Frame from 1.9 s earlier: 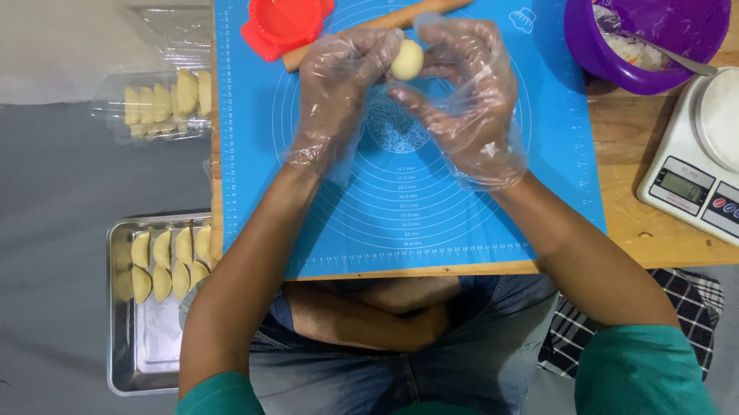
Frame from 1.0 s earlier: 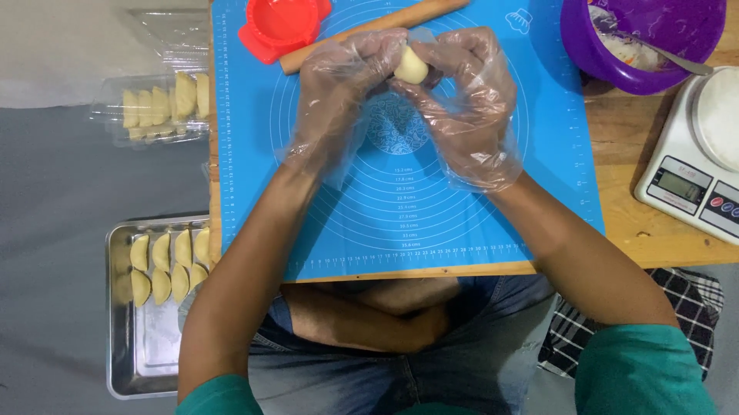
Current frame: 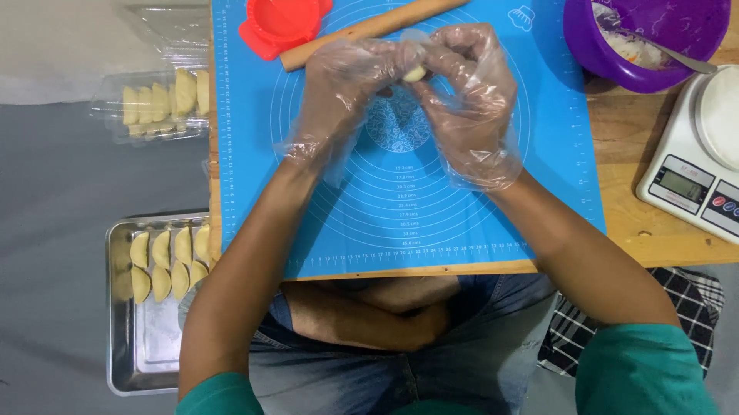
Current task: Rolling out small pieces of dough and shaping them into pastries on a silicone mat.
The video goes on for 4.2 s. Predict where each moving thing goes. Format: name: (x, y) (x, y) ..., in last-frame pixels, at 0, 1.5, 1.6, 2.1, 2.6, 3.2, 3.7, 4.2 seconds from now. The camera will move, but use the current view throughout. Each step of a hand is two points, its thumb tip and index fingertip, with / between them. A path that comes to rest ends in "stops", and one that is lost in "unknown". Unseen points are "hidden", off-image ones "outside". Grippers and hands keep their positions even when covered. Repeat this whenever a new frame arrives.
small pale yellow piece of dough: (412, 67) (413, 66) (410, 64) (407, 65) (403, 74) (410, 81) (406, 73) (411, 83)
left hand: (417, 55)/(417, 60) (433, 72)/(419, 95) (427, 64)/(413, 93) (427, 72)/(415, 82) (423, 84)/(400, 95) (432, 100)/(423, 85) (424, 89)/(408, 99) (415, 76)/(413, 85)
right hand: (405, 67)/(414, 44) (409, 70)/(418, 45) (401, 71)/(415, 43) (393, 96)/(412, 23) (393, 84)/(400, 45) (403, 88)/(408, 59) (388, 103)/(398, 42) (388, 105)/(403, 61)

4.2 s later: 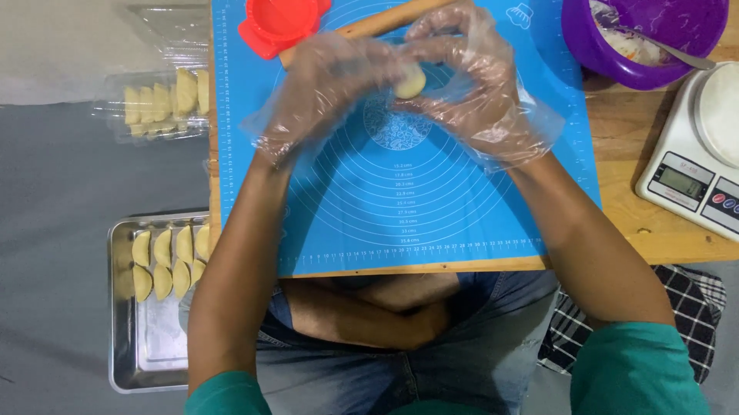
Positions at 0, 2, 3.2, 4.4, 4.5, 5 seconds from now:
small pale yellow piece of dough: (409, 80) (402, 122) (403, 121) (402, 96) (401, 97) (398, 121)
wooden rolling pin: (374, 25) (414, 77) (404, 123) (396, 90) (397, 92) (398, 121)
left hand: (412, 72)/(411, 81) (374, 84)/(373, 79) (405, 85)/(382, 32) unknown
right hand: (386, 102)/(400, 57) (433, 84)/(441, 36) (415, 99)/(414, 57) (410, 29)/(414, 16) (408, 33)/(413, 2) (403, 92)/(411, 42)

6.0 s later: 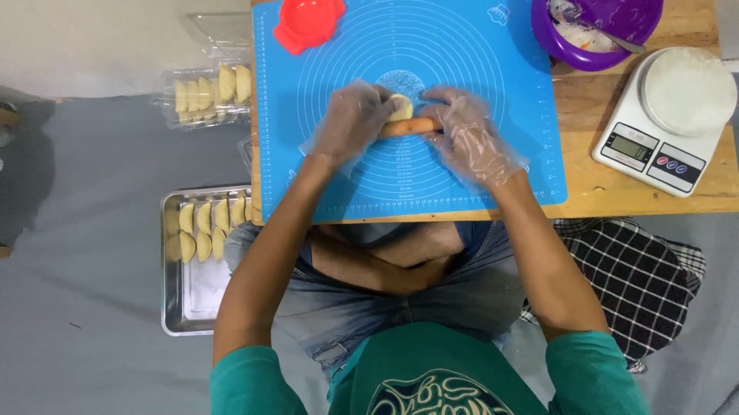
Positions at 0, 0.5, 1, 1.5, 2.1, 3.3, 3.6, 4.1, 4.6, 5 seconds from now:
small pale yellow piece of dough: (398, 108) (405, 114) (401, 119) (403, 113) (402, 127) (398, 91) (398, 111) (404, 131) (406, 106) (409, 110)
wooden rolling pin: (406, 127) (418, 126) (405, 117) (403, 107) (402, 128) (399, 92) (399, 111) (400, 132) (407, 140) (417, 126)
left hand: (410, 101)/(402, 102) (396, 98)/(391, 93) (399, 91)/(362, 101) (394, 69)/(378, 36) (396, 116)/(372, 75) (386, 47)/(359, 48) (394, 79)/(373, 44) (407, 148)/(407, 116) (401, 96)/(400, 92) (400, 100)/(391, 96)
right hand: (425, 137)/(423, 120) (449, 133)/(445, 117) (422, 122)/(413, 103) (411, 87)/(415, 58) (416, 118)/(416, 84) (413, 65)/(411, 34) (416, 90)/(412, 55) (419, 140)/(418, 119) (449, 142)/(449, 130) (444, 130)/(448, 119)

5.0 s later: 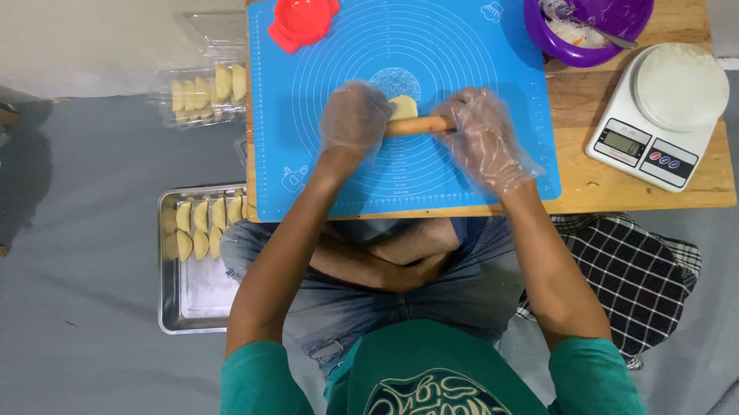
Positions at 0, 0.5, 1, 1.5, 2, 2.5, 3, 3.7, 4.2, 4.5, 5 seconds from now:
small pale yellow piece of dough: (401, 111) (397, 113) (398, 83) (397, 121) (401, 135) (408, 129) (415, 106) (411, 116) (409, 103) (410, 101) (409, 123)
wooden rolling pin: (409, 126) (397, 111) (396, 84) (395, 123) (389, 135) (393, 130) (418, 142) (409, 115) (403, 96) (404, 91) (406, 122)
left hand: (391, 100)/(383, 97) (393, 80)/(374, 44) (389, 42)/(369, 3) (394, 108)/(376, 67) (407, 149)/(400, 100) (406, 118)/(410, 121) (404, 98)/(405, 94) (392, 90)/(377, 65) (396, 54)/(373, 17) (394, 47)/(372, 7) (400, 109)/(376, 69)
right hand: (436, 130)/(439, 119) (405, 92)/(411, 52) (403, 45)/(405, 18) (406, 112)/(412, 72) (416, 134)/(412, 103) (428, 137)/(428, 126) (462, 132)/(458, 122) (429, 111)/(428, 88) (421, 60)/(423, 24) (418, 57)/(417, 26) (419, 112)/(422, 73)

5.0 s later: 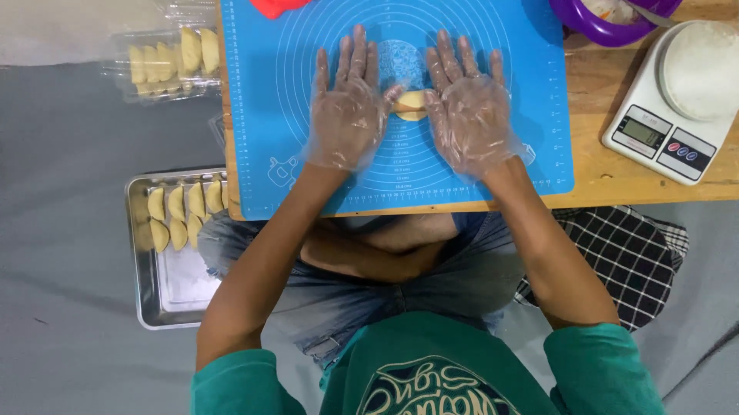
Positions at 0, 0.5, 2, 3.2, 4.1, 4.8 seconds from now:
small pale yellow piece of dough: (411, 106) (412, 125) (414, 73) (398, 80) (400, 121) (403, 71)
wooden rolling pin: (408, 105) (408, 125) (426, 124) (398, 71) (385, 117) (395, 74)
left hand: (401, 90)/(373, 40) (403, 127)/(374, 75) (409, 55)/(408, 44) (388, 32)/outside (397, 117)/(369, 62) (391, 33)/outside
right hand: (425, 95)/(427, 48) (430, 135)/(435, 81) (486, 112)/(471, 111) (418, 51)/(414, 12) (425, 130)/(421, 86) (426, 37)/(423, 4)

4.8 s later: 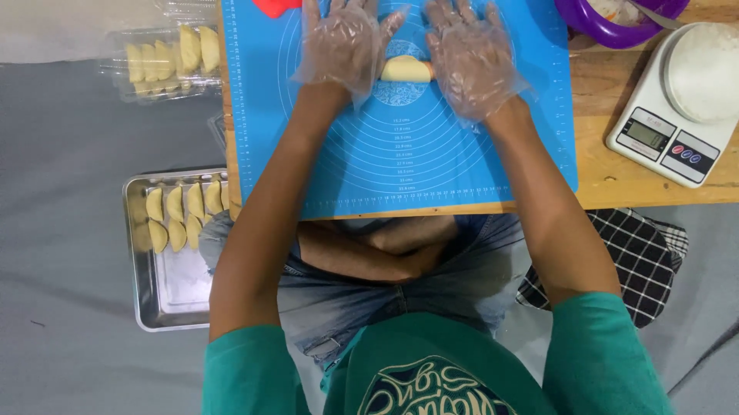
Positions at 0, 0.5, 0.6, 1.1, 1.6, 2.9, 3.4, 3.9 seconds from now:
small pale yellow piece of dough: (406, 69) (405, 71) (404, 88) (405, 95) (410, 68) (413, 86) stops
wooden rolling pin: (398, 71) (399, 72) (397, 89) (390, 94) (421, 121) (414, 110) (413, 89) (414, 59)
left hand: (394, 30)/outside (390, 46)/outside (395, 63)/(390, 27) (402, 86)/(406, 74) (410, 37)/(408, 55) (400, 102)/(373, 51) (404, 47)/(374, 2) (406, 5)/outside
right hand: (430, 34)/(427, 0) (430, 59)/(426, 16) (427, 80)/(424, 36) (431, 105)/(429, 84) (475, 103)/(474, 97) (424, 106)/(432, 62) (434, 59)/(438, 23) (434, 11)/(449, 6)

